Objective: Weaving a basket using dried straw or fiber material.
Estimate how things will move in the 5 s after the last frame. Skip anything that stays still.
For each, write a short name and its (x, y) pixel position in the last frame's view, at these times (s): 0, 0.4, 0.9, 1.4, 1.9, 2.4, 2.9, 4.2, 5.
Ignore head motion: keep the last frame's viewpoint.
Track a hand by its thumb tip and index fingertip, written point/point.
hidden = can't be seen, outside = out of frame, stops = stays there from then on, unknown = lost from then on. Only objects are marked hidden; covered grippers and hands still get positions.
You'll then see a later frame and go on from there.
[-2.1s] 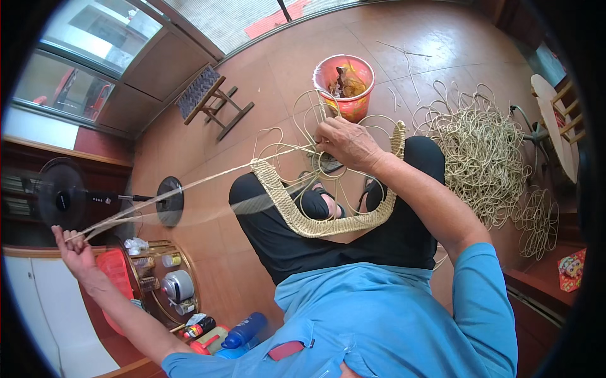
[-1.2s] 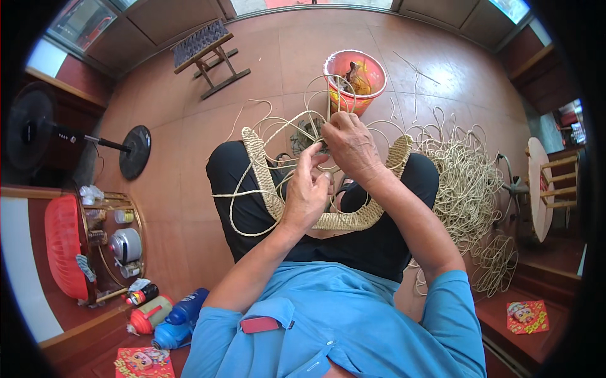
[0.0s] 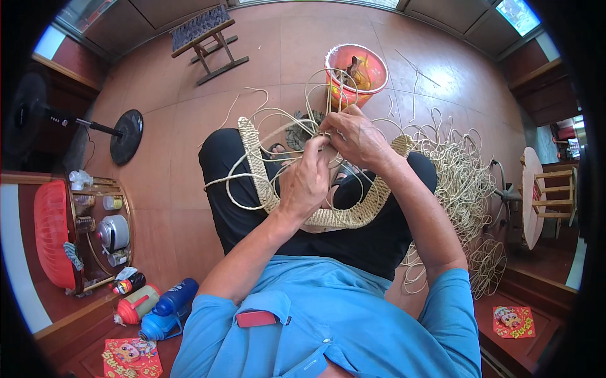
partly woven straw basket: (331, 157) (319, 156) (319, 152) (322, 151) (325, 146) (327, 146) (329, 146) (323, 144) (323, 148)
long straw weaving cord: (237, 176) (230, 157) (171, 147) (305, 127) (299, 99) (310, 95) (314, 90) (319, 76) (319, 76)
left hand: (323, 157)/(322, 137) (137, 166)/(138, 144) (47, 142)/(42, 137) (315, 133)/(313, 125) (318, 80)/(312, 76) (321, 68)/(319, 67) (324, 64)/(322, 68) (318, 75)/(309, 74) (316, 84)/(314, 74)
right hand: (333, 137)/(329, 129) (320, 133)/(325, 129) (319, 130)/(325, 129) (323, 133)/(329, 131) (326, 136)/(327, 121) (324, 138)/(328, 125) (329, 132)/(337, 134) (327, 69)/(325, 65) (327, 69)/(326, 66)

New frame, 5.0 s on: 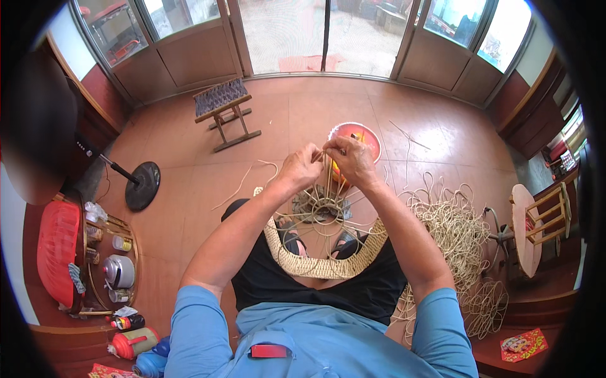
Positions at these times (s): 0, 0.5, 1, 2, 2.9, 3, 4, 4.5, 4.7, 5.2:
long straw weaving cord: (322, 155) (322, 148) (229, 98) (312, 163) (319, 155) (319, 155) (316, 158) (312, 165) (314, 166) (303, 201)
left hand: (319, 161)/(317, 152) (316, 143)/(313, 148) (155, 70)/(158, 68) (316, 176)/(313, 172) (318, 135)/(321, 142) (317, 135)/(321, 142) (318, 147)/(316, 145) (324, 143)/(318, 150) (324, 149)/(320, 159) (318, 198)/(315, 200)
right hand: (328, 150)/(327, 146) (328, 149)/(328, 146) (323, 142)/(327, 143) (323, 143)/(324, 144) (326, 143)/(322, 148) (325, 143)/(321, 148) (326, 144)/(326, 148) (328, 144)/(332, 148) (332, 146)/(335, 149) (325, 230)/(328, 213)

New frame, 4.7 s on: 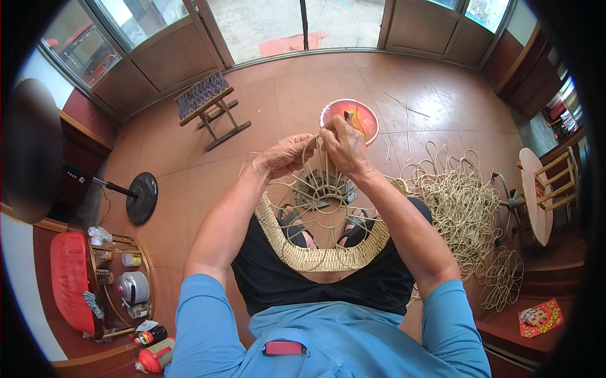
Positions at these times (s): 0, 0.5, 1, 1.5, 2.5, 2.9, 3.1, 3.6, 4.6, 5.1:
long straw weaving cord: (307, 156) (301, 194) (311, 201) (321, 232) (185, 174) (260, 206) (313, 227) (325, 290) (320, 218) (324, 213)
left hand: (315, 136)/(313, 147) (316, 189)/(314, 191) (313, 203)/(310, 209) (319, 205)/(309, 215) (58, 195)/(76, 223) unknown
right hand: (323, 131)/(327, 134) (328, 223)/(329, 204) (322, 200)/(318, 200) (321, 243)/(321, 251) (326, 188)/(330, 184) (328, 187)/(328, 182) (327, 189)/(324, 184) (328, 191)/(326, 186) (337, 190)/(326, 185) (328, 190)/(326, 186)

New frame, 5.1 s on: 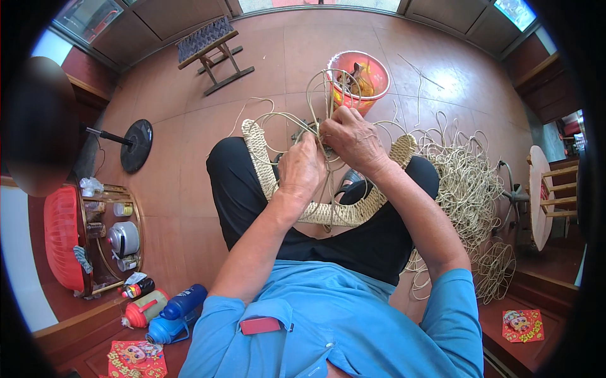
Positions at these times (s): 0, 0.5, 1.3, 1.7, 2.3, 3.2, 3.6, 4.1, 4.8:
long straw weaving cord: (322, 161) (306, 160) (186, 148) (341, 222) (332, 251) (330, 243) (267, 163) (208, 99) (301, 127)
left hand: (319, 150)/(312, 146) (305, 180)/(305, 180) (57, 313)/(93, 340) (329, 211)/(338, 216) (329, 139)/(325, 130) (303, 163)/(300, 166) (219, 180)/(231, 194) (135, 100)/(130, 93) (316, 141)/(316, 133)

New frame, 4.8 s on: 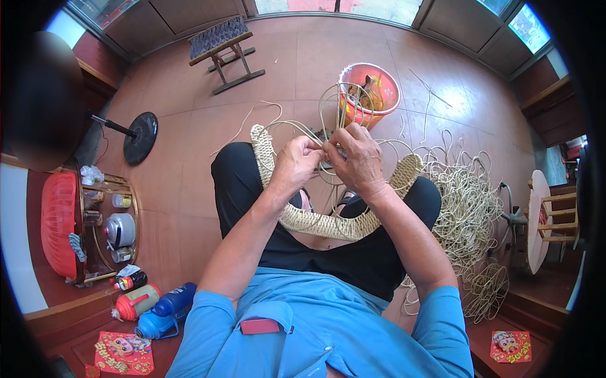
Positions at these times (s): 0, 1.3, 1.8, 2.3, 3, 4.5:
partly woven straw basket: (333, 168) (332, 164) (332, 147) (322, 158) (321, 173) (337, 160)
long straw weaving cord: (308, 137) (286, 157) (162, 95) (213, 104) (308, 171) (356, 154)
left hand: (322, 153)/(322, 145) (252, 158)/(260, 179) (74, 102)/(81, 111) (196, 37)/(192, 38) (271, 125)/(276, 109) (346, 159)/(346, 153)
right hand: (330, 146)/(337, 144) (328, 150)/(329, 145) (336, 126)/(339, 117) (340, 132)/(339, 134) (350, 152)/(353, 147) (364, 154)/(361, 145)

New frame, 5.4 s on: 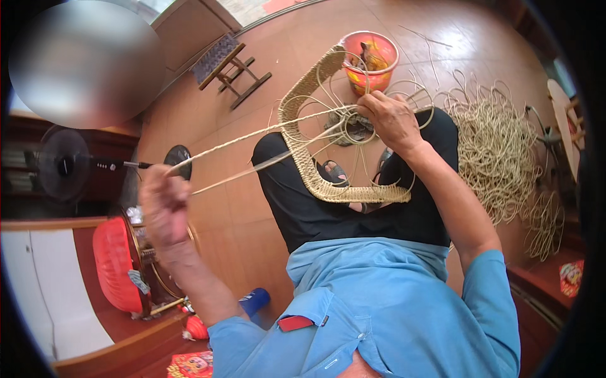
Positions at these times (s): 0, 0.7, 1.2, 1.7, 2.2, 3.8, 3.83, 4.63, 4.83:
long straw weaving cord: (232, 142) (307, 190) (322, 185) (267, 126) (315, 114) (352, 128) (348, 130) (277, 124) (283, 107)
left hand: (149, 175)/(161, 173) (344, 142)/(349, 132) (356, 124)/(350, 119) (176, 152)/(186, 133) (286, 124)/(280, 103) (352, 136)/(343, 114) (345, 143)/(336, 120) (256, 156)/(251, 136) (354, 151)/(343, 123)

